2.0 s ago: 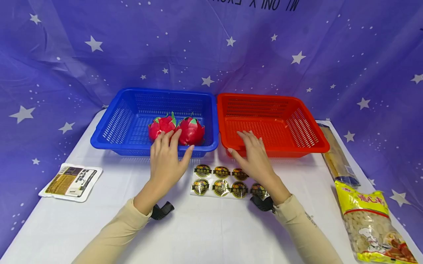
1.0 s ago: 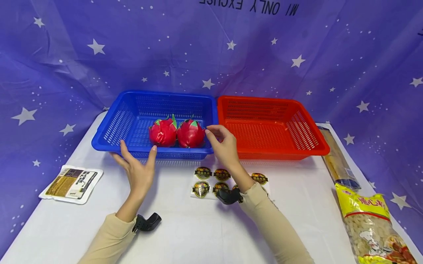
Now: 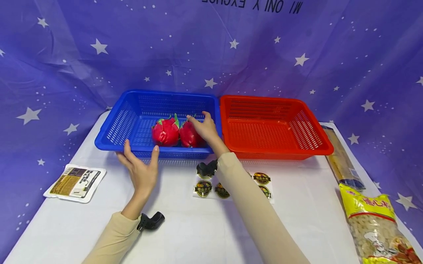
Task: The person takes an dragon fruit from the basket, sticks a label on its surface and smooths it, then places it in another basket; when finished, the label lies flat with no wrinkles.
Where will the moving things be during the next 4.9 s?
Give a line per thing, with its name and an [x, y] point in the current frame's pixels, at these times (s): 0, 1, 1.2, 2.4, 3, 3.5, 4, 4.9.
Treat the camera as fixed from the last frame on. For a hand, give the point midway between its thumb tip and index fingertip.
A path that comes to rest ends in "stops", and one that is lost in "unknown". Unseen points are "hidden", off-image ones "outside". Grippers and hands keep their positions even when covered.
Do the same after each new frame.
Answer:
red dragon fruit with green tips: [190, 134] [190, 136] [189, 136] [187, 134] [189, 129] [199, 167] [205, 222] [202, 231]
right hand: [195, 113] [189, 125] [189, 125] [182, 123] [192, 114] [202, 152] [207, 206] [203, 217]

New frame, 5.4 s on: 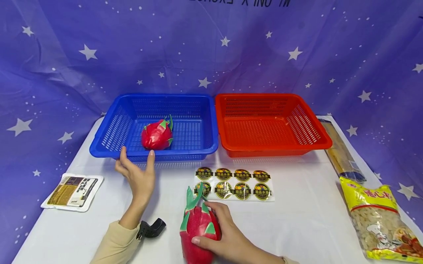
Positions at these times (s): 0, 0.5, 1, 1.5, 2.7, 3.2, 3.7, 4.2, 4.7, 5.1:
left hand: [135, 149] [138, 152] [166, 162] [189, 163] [201, 172] [203, 173] [203, 173] [203, 173] [201, 171] [207, 175]
right hand: [198, 221] [196, 224] [203, 218] [218, 188] [218, 167] [218, 176] stops

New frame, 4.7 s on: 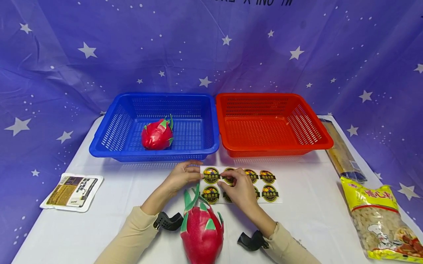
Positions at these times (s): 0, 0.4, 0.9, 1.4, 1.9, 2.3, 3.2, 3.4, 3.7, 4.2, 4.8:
right hand: [219, 180] [218, 179] [215, 174] [212, 172] [211, 169] [210, 169] [210, 170] stops

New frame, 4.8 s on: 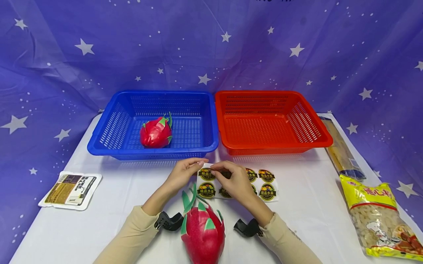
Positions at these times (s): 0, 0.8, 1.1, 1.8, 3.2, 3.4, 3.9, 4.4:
red dragon fruit with green tips: [203, 233] [203, 233] [203, 233] [203, 233] [206, 236] [209, 238] [212, 241] [208, 227]
round black and gold label: [207, 174] [214, 170] [220, 169] [230, 178] [237, 193] stops
left hand: [205, 162] [203, 162] [201, 162] [195, 162] [194, 223] [197, 224] [203, 228] [202, 206]
right hand: [210, 171] [218, 168] [224, 168] [234, 176] [242, 193] [241, 193] [243, 192] [245, 192]

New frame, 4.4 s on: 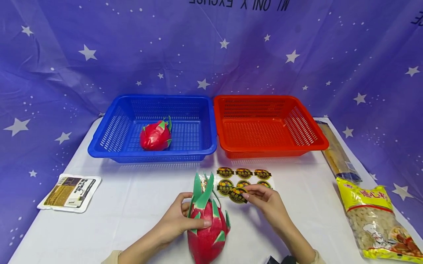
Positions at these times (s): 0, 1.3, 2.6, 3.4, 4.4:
red dragon fruit with green tips: [207, 228] [209, 201] stops
round black and gold label: [238, 194] [208, 215] [208, 213] [212, 212] [212, 211]
left hand: [201, 208] [206, 182] stops
right hand: [243, 193] [209, 211] [204, 209] [218, 197] [219, 195]

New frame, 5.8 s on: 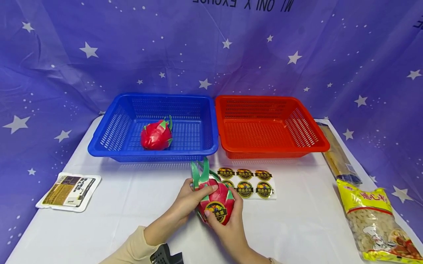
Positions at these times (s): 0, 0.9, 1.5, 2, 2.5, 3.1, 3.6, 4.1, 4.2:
red dragon fruit with green tips: [214, 201] [214, 202] [213, 204] [216, 208] [234, 205] [263, 169] [261, 131] [244, 128] [242, 131]
round black and gold label: [215, 213] [215, 213] [213, 217] [214, 222] [236, 219] [268, 179] [270, 134] [246, 127] [242, 133]
left hand: [207, 184] [207, 184] [208, 185] [212, 187] [212, 162] [230, 148] [233, 143] stops
right hand: [217, 200] [221, 194] [227, 185] [222, 192] [242, 189] [277, 161] [270, 122] [248, 119] [245, 123]

